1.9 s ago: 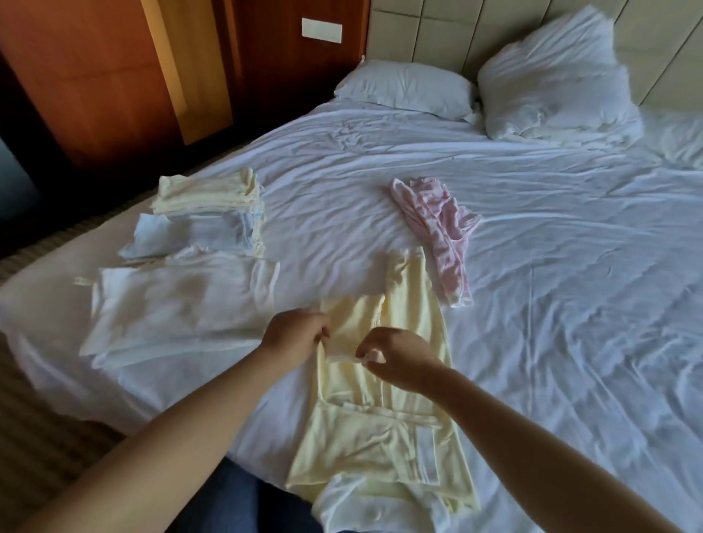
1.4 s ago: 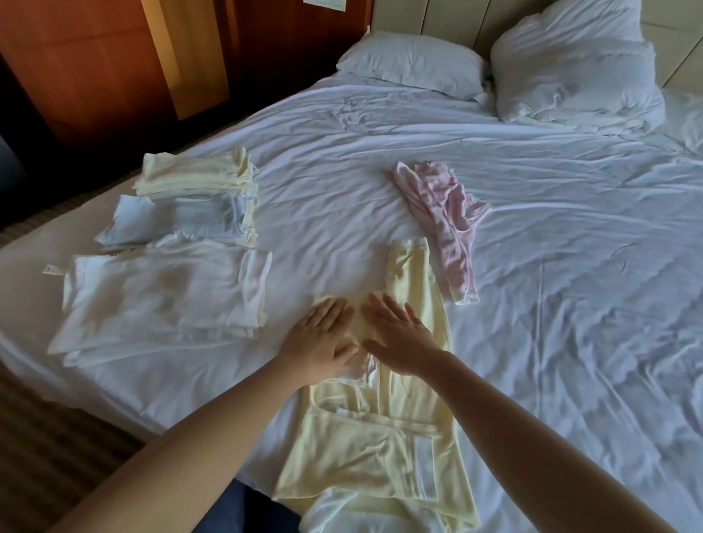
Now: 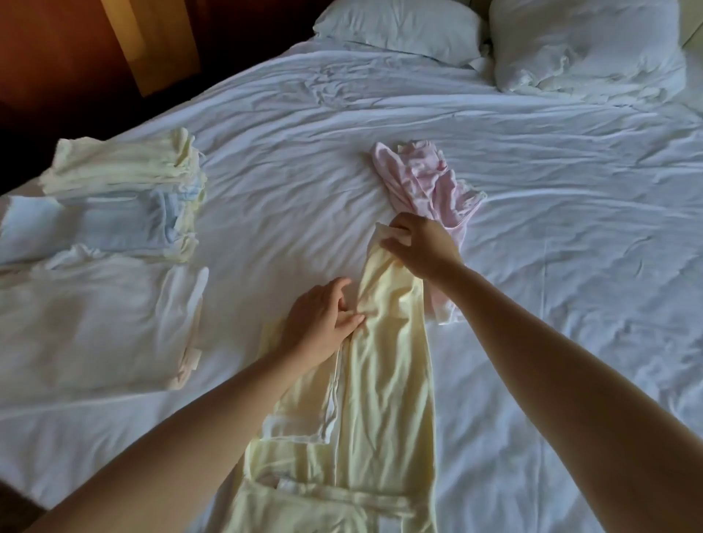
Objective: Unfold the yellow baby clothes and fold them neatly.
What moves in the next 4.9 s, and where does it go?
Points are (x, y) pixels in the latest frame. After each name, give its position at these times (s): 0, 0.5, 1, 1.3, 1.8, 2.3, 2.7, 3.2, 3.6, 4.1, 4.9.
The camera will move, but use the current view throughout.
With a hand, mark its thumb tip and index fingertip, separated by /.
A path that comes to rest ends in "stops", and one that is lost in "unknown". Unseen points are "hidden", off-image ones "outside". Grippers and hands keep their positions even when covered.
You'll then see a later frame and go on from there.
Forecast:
yellow baby onesie: (351, 423) (340, 480) (337, 470) (341, 469) (339, 502) (332, 519) (337, 493) (339, 457) (344, 404) (345, 405) (345, 399)
left hand: (362, 316)/(348, 288) (351, 366)/(367, 356) (378, 393)/(374, 341) (376, 392)/(375, 332) (308, 524)/(327, 455) outside outside (272, 416)/(232, 444) (303, 351)/(279, 349) (313, 395)/(329, 361) (297, 431)/(299, 382)
right hand: (385, 240)/(391, 236) (403, 392)/(401, 379) (403, 372)/(396, 332) (389, 382)/(399, 334) (387, 525)/(374, 471) outside outside (401, 425)/(434, 468) (390, 356)/(399, 344) (376, 389)/(377, 344) (382, 419)/(394, 370)

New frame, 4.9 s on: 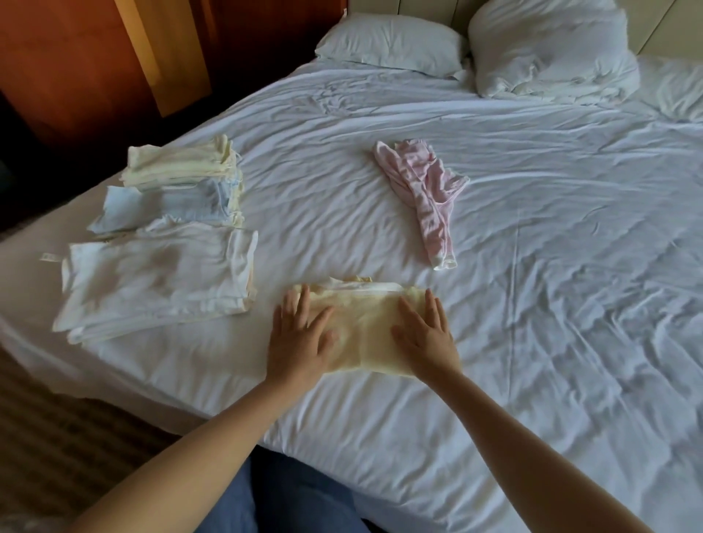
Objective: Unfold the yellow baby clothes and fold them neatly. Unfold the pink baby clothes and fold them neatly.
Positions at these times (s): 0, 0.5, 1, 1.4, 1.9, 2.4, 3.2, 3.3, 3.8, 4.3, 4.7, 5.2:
yellow baby onesie: (364, 330) (366, 328) (341, 290) (192, 237) (170, 270) (169, 265) (152, 267) stops
pink baby onesie: (426, 190) (426, 190) (426, 190) (426, 190) (426, 190) (426, 190) (426, 190) (426, 190) (426, 190) (428, 229) (435, 297) (437, 324)
left hand: (334, 332)/(331, 308) (315, 324)/(320, 302) (268, 280)/(275, 249) (78, 231)/(76, 190) (83, 279)/(85, 250) (138, 264)/(146, 240) (288, 258)/(287, 237) (332, 260)/(332, 237) (402, 271)/(406, 252) (434, 286)/(435, 287) (462, 374)/(469, 371) (363, 255)/(369, 238)
right hand: (393, 328)/(401, 296) (416, 329)/(409, 305) (398, 293)/(394, 257) (251, 230)/(241, 191) (214, 259)/(205, 231) (156, 259)/(165, 231) (327, 273)/(319, 242) (379, 270)/(373, 240) (432, 260)/(429, 242) (459, 294)/(458, 305) (516, 421)/(499, 408) (397, 250)/(393, 237)

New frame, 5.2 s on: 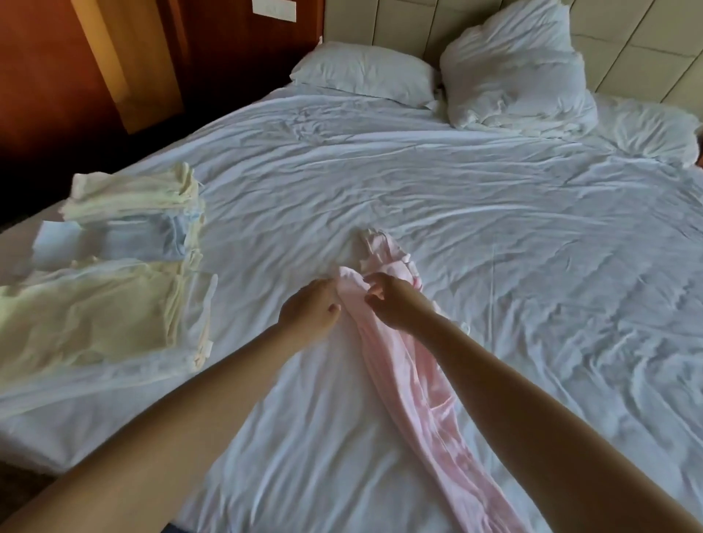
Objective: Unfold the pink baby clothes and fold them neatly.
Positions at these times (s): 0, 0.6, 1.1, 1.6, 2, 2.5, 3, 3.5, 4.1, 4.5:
pink baby onesie: (412, 368) (407, 359) (415, 354) (442, 344) (458, 376) (442, 404) (439, 252) (454, 36) (374, 321) (366, 365)
left hand: (332, 301)/(339, 281) (328, 292)/(346, 278) (391, 277)/(384, 256) (431, 294)/(391, 284) (385, 362)/(319, 389) (358, 345)/(360, 364) (381, 85)/(354, 104) outside (307, 398)/(303, 395) (288, 465)/(278, 464)
right hand: (368, 295)/(364, 280) (349, 284)/(350, 284) (418, 264)/(428, 269) (501, 211)/(508, 259) (594, 269)/(667, 322) (545, 355)/(539, 366) (566, 112)/(570, 128) outside (446, 410)/(447, 412) (426, 484)/(422, 482)

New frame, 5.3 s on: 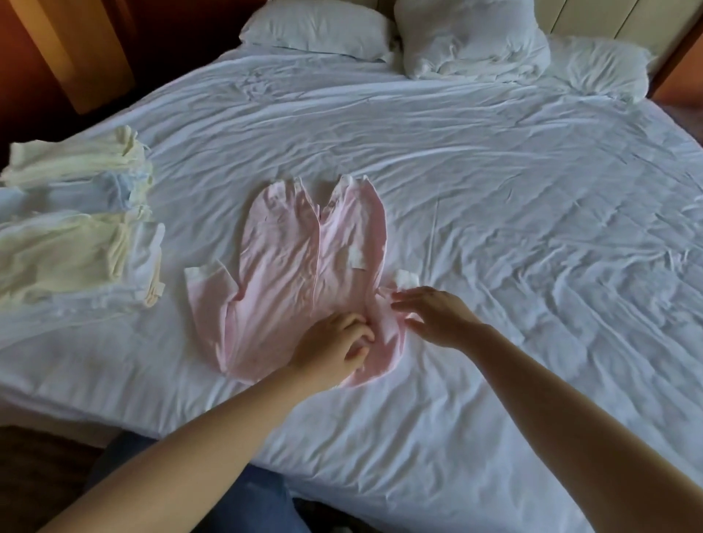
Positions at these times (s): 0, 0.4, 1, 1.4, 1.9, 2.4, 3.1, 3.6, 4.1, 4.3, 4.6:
pink baby onesie: (313, 286) (310, 283) (313, 287) (315, 290) (313, 287) (311, 281) (310, 283) (305, 283) (297, 277) (295, 279) (295, 294)
left hand: (364, 349)/(370, 340) (364, 347)/(370, 332) (398, 341)/(381, 316) (420, 362)/(386, 312) (345, 275)/(365, 296) (291, 307)/(289, 293) (307, 343)/(312, 309) (221, 364)/(235, 350) (224, 360)/(235, 349) (223, 360)/(233, 351) (227, 344)/(197, 309)
right hand: (404, 319)/(385, 305) (404, 307)/(400, 303) (460, 324)/(452, 318) (472, 319)/(477, 319) (386, 276)/(385, 280) (356, 318)/(342, 307) (330, 355)/(334, 316) (227, 298)/(219, 283) (198, 290)/(179, 270) (197, 285)/(194, 284) (223, 270)/(218, 270)

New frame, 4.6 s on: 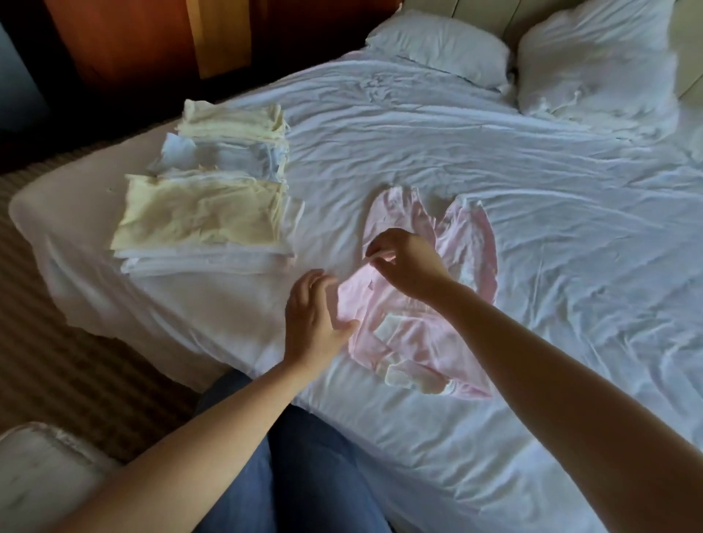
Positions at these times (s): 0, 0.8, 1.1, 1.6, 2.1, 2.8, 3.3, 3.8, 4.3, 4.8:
pink baby onesie: (428, 299) (438, 297) (438, 292) (435, 319) (430, 332) (418, 312) (423, 306) (422, 339) (420, 336) (410, 329)
left hand: (354, 325)/(337, 287) (385, 382)/(408, 335) (380, 344)/(385, 340) (372, 392)/(361, 394) (386, 286)/(380, 291) (384, 208)/(372, 207) (382, 194)/(378, 184) (360, 281)/(372, 282) (427, 239)/(431, 242) (459, 221)/(444, 224)
right hand: (374, 259)/(368, 258) (455, 408)/(449, 354) (481, 379)/(451, 350) (483, 412)/(453, 402) (443, 310)/(429, 296) (403, 214)/(412, 203) (418, 202)/(422, 195) (416, 294)/(404, 285) (465, 264)/(448, 257) (471, 222)/(472, 224)

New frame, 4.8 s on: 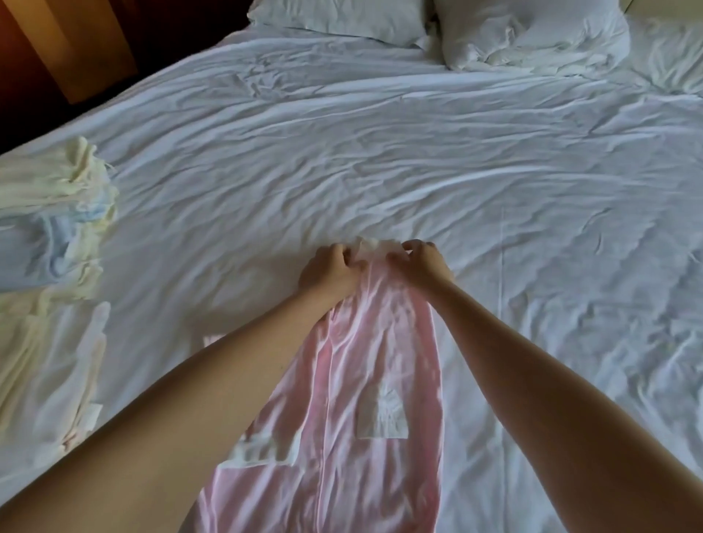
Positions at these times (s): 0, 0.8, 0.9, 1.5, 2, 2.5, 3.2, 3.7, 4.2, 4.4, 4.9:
pink baby onesie: (330, 440) (323, 521) (321, 529) (323, 517) (323, 517) outside outside (307, 491) (316, 415) (317, 419) (321, 420)
left hand: (370, 260)/(355, 262) (363, 360)/(368, 352) (355, 402)/(366, 389) (317, 383)/(319, 327) (320, 400)/(315, 340) outside outside (177, 424)/(173, 441) (242, 363)/(245, 348) (241, 366)/(253, 339) (297, 409)/(297, 365)
right hand: (389, 253)/(396, 249) (442, 352)/(436, 334) (440, 404)/(427, 385) (355, 395)/(352, 340) (338, 405)/(347, 347) outside outside (404, 433)/(412, 400) (391, 372)/(391, 335) (389, 373)/(382, 334) (340, 411)/(343, 351)

